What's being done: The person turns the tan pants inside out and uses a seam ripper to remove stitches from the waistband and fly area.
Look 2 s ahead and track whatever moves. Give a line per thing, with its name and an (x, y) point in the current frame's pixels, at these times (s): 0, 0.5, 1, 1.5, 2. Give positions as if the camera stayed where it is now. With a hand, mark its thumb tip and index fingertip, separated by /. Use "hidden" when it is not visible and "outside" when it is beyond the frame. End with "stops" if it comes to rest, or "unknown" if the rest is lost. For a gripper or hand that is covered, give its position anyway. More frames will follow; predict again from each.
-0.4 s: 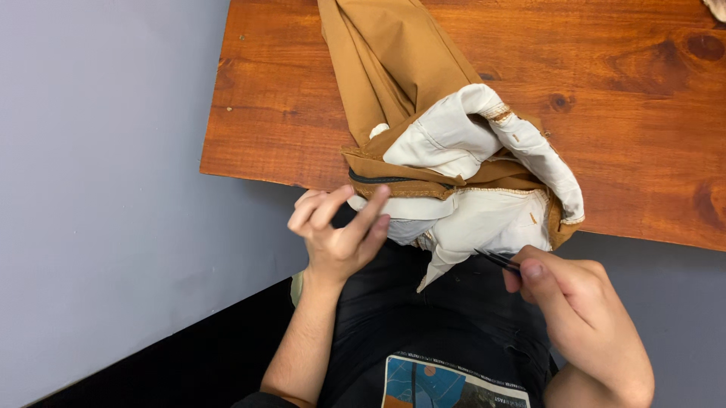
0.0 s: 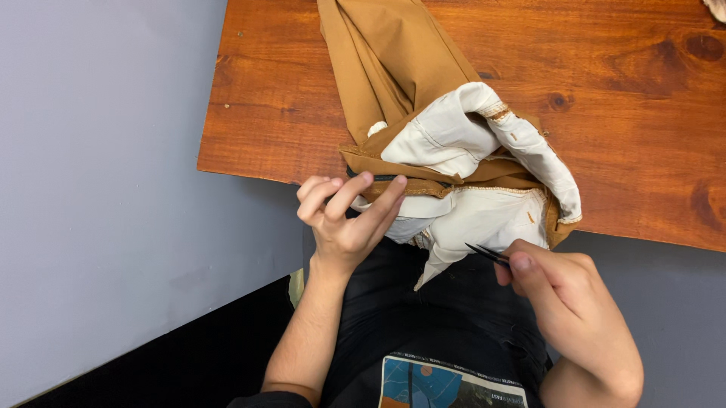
tan pants with white lining: (444, 146) (444, 146) (444, 146) (458, 136) (479, 144)
blue-handled thread snips: (499, 258) (478, 245) (487, 234) (495, 157) (561, 137)
left hand: (405, 187)/(404, 189) (410, 203)/(404, 207) (335, 190)/(331, 163) (408, 184)/(383, 146) (439, 215)/(420, 153)
right hand: (519, 259)/(513, 299) (496, 243)/(492, 283) (457, 256)/(470, 245) (458, 174)/(475, 181) (552, 162)/(551, 153)

